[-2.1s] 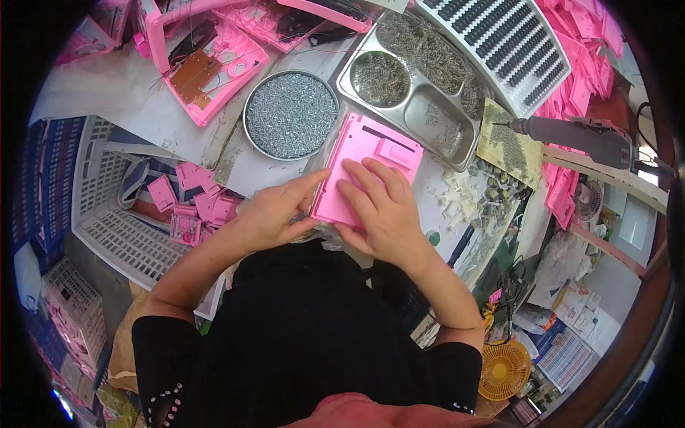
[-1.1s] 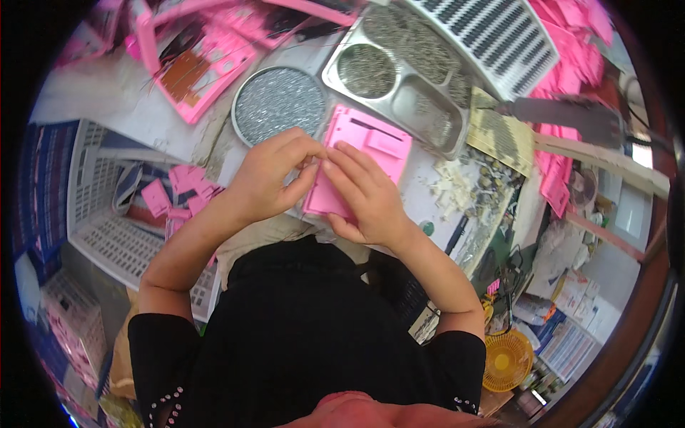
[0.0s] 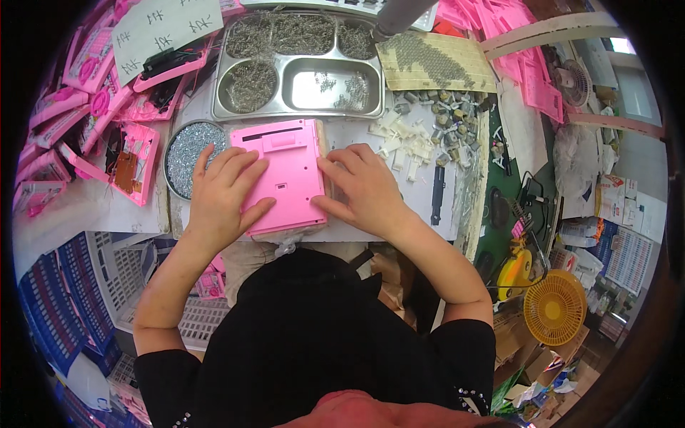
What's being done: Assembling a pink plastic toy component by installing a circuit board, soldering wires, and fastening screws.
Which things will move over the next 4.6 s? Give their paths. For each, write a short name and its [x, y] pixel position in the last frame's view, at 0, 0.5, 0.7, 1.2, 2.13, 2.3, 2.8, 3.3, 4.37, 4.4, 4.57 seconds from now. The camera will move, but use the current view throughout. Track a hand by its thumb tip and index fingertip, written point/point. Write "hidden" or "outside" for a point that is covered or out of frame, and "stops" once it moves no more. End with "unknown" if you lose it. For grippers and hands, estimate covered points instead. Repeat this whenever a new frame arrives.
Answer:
gray electric screwdriver: [402, 13] [402, 13] [402, 13] [388, 11] outside stops
left hand: [267, 200]/[263, 162] [269, 198]/[265, 162] [210, 171]/[201, 156] [195, 149]/[189, 148] [189, 183]/[184, 185] [201, 178]/[198, 183] [237, 151]/[230, 152] [227, 161]/[223, 158] [239, 158]/[228, 158] stops
right hand: [318, 203]/[320, 161] [333, 174]/[337, 144] [426, 37]/[451, 12] [298, 37]/[300, 6] [198, 141]/[211, 131] [192, 133]/[202, 121] [330, 138]/[334, 136] [304, 122]/[311, 118] stops

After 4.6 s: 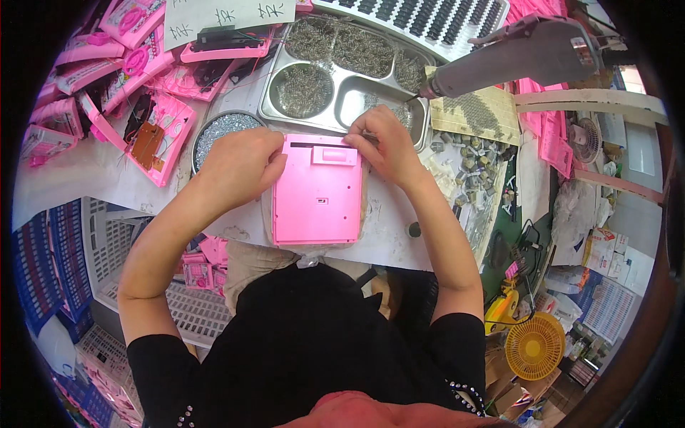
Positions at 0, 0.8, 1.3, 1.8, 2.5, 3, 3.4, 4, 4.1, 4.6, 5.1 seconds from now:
left hand: [279, 157]/[266, 157] [236, 148]/[219, 157] [263, 207]/[264, 205] [338, 221]/[343, 216] [314, 222]/[325, 206] [285, 209]/[294, 196] [293, 212]/[303, 185] [287, 216]/[300, 185] [288, 217]/[300, 187] [289, 211]/[305, 181] [286, 213]/[300, 186]
right hand: [350, 139]/[353, 135] [269, 128]/[265, 119] [225, 140]/[230, 131] [369, 165]/[373, 160] [354, 199]/[354, 193] [359, 204]/[351, 190] [358, 231]/[359, 201] [350, 218]/[358, 180] [348, 215]/[357, 179] [355, 229]/[358, 196] [350, 238]/[345, 206]

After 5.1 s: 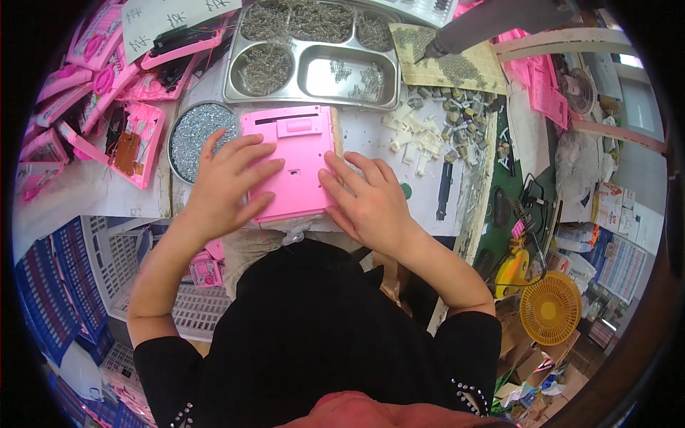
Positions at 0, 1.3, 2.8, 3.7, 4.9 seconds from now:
gray electric screwdriver: [487, 22] [487, 22] [460, 220] [496, 202] [436, 221]
left hand: [265, 191]/[274, 161] [304, 189]/[296, 186] [309, 187]/[293, 183] [310, 190]/[303, 181] [294, 178]/[289, 172]
right hand: [334, 208]/[323, 175] [419, 94]/[424, 64] [347, 218]/[360, 189] [406, 201]/[427, 161] [321, 200]/[332, 185]

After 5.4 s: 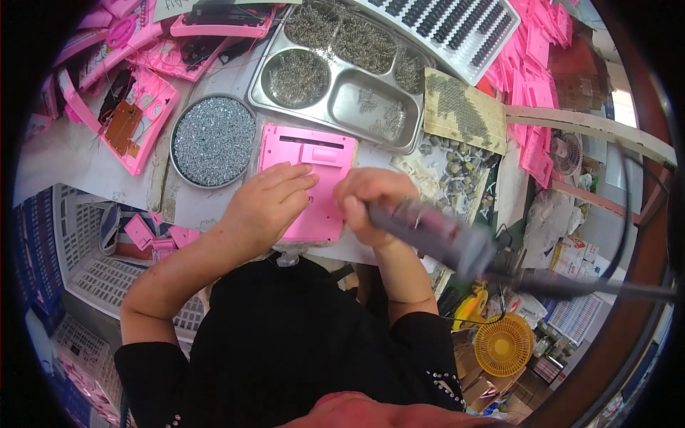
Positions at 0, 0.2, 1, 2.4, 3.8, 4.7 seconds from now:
closed pink plastic toy case: [305, 183] [306, 181] [303, 184] [286, 185] stops
gray electric screwdriver: [433, 235] [425, 241] [386, 138] [391, 103] [369, 220] [367, 275]
left hand: [301, 205]/[298, 199] [297, 210]/[302, 195] [301, 216]/[313, 201] [232, 151]/[226, 139] [221, 152]/[217, 142] [258, 223]/[256, 219]
right hand: [341, 194]/[358, 191] [335, 199]/[351, 193] [279, 145]/[295, 119] [283, 109]/[308, 78] [256, 221]/[267, 191] [262, 259]/[268, 235]

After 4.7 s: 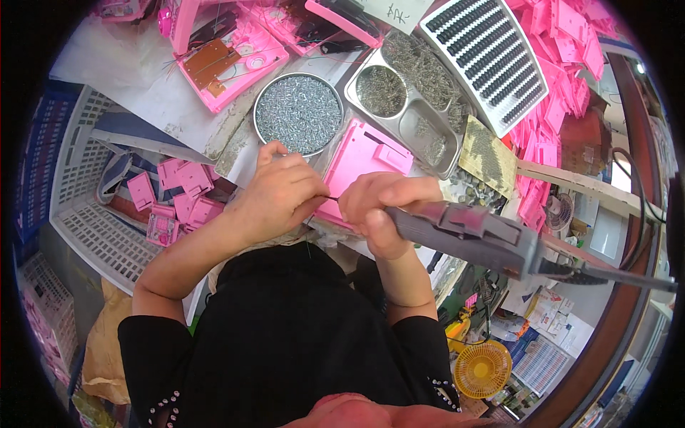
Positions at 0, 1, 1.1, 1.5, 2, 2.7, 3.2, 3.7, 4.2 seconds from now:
closed pink plastic toy case: [362, 174] [375, 184] [376, 184] [373, 182] [371, 183] [375, 186] [365, 184] [253, 171] [157, 192]
gray electric screwdriver: [462, 235] [549, 225] [542, 216] [490, 196] [493, 188] [513, 174] [485, 245] [542, 220] [530, 201]
left hand: [319, 200]/[321, 195] [372, 179]/[389, 163] [376, 186]/[397, 168] [362, 188]/[387, 165] [364, 190]/[387, 167] [380, 161]/[392, 143] [378, 161]/[390, 141] [234, 120]/[237, 87] [154, 172]/[149, 176]
right hand: [364, 217]/[392, 194] [491, 195]/[509, 171] [490, 188]/[508, 169] [436, 184]/[454, 172] [438, 170]/[456, 160] [484, 165]/[497, 154] [411, 211]/[428, 202] [493, 200]/[509, 182] [486, 181]/[515, 168]

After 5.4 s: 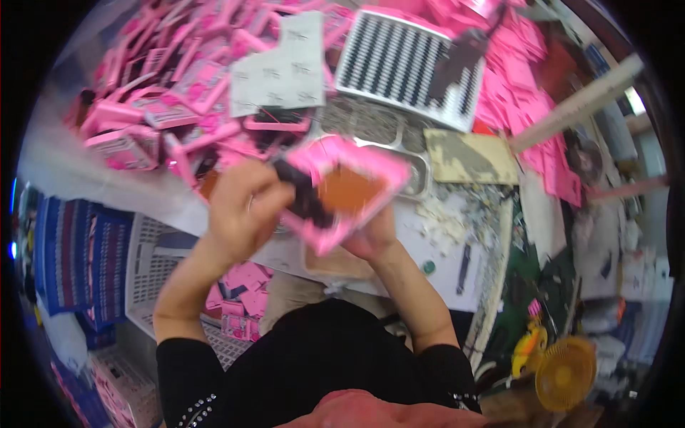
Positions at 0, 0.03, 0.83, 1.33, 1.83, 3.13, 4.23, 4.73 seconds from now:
open pink housing with circuit board: [342, 190] [349, 209] [357, 246] [344, 234] stops
small round speaker: hidden hidden hidden hidden hidden hidden [382, 258] [354, 261]
left hand: [266, 183]/[268, 165] [288, 221]/[295, 216] [330, 281]/[327, 264] [325, 288]/[327, 277] [317, 278]/[321, 267] [308, 279]/[308, 270] stops
right hand: [387, 184]/[334, 178] [392, 184]/[335, 177] [390, 255]/[401, 251] [377, 249]/[387, 250] [389, 241]/[390, 242] [334, 269]/[332, 256] [387, 264]/[390, 256] [355, 267]/[361, 262]

